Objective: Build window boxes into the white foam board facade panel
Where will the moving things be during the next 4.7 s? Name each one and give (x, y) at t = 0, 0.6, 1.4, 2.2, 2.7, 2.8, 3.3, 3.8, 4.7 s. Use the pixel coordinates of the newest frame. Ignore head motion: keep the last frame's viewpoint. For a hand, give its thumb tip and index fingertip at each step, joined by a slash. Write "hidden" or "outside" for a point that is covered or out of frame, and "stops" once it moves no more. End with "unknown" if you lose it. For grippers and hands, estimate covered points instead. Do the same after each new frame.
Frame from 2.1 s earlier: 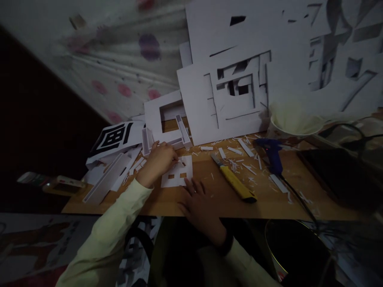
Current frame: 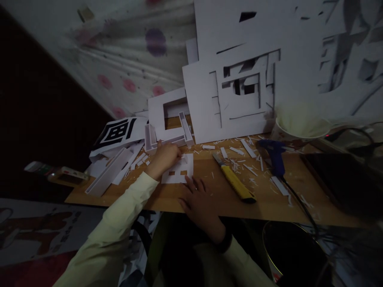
small white foam facade panel with four windows: (179, 169) (179, 169) (179, 170) (181, 173) (181, 183) stops
left hand: (179, 156)/(181, 159) (179, 156)/(180, 159) (172, 180)/(167, 171) (165, 173)/(162, 169) (170, 163)/(169, 159) (166, 165)/(166, 163) (173, 190)/(175, 181) (175, 189)/(179, 186) (176, 193)/(182, 189)
right hand: (180, 199)/(180, 186) (181, 199)/(181, 186) (186, 201)/(180, 187) (189, 203)/(185, 190) (193, 195)/(195, 181) (191, 194)/(193, 179) (195, 194)/(186, 181) (194, 191)/(186, 181) (183, 191)/(188, 182)

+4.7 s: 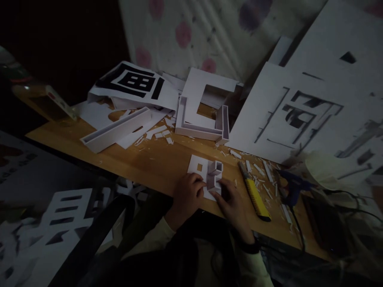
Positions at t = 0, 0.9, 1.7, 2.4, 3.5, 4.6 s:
left hand: (200, 187)/(208, 186) (208, 174)/(210, 175) (215, 175)/(210, 175) (212, 177)/(212, 175) (212, 177)/(210, 177) (206, 171)/(205, 177)

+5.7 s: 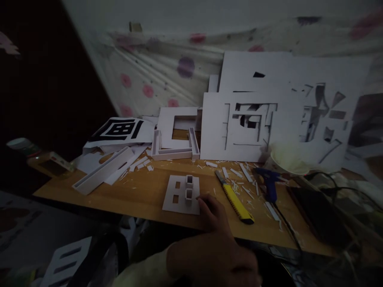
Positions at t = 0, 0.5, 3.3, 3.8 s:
right hand: (199, 199)/(195, 201) (198, 201)/(195, 200) (288, 208)/(275, 236) (290, 221)/(271, 254)

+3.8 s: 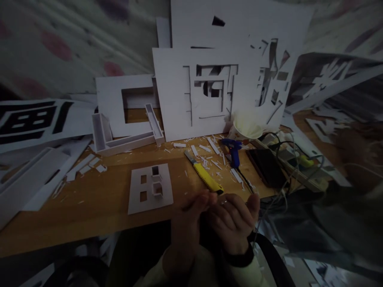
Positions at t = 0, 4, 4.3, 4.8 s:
left hand: (209, 195)/(209, 196) (163, 194)/(153, 204) (128, 181)/(127, 175) (148, 185)/(146, 185)

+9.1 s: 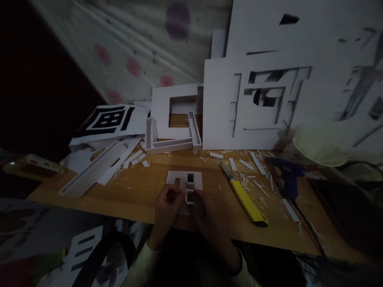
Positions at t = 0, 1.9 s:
left hand: (184, 192)/(177, 193) (158, 149)/(166, 142)

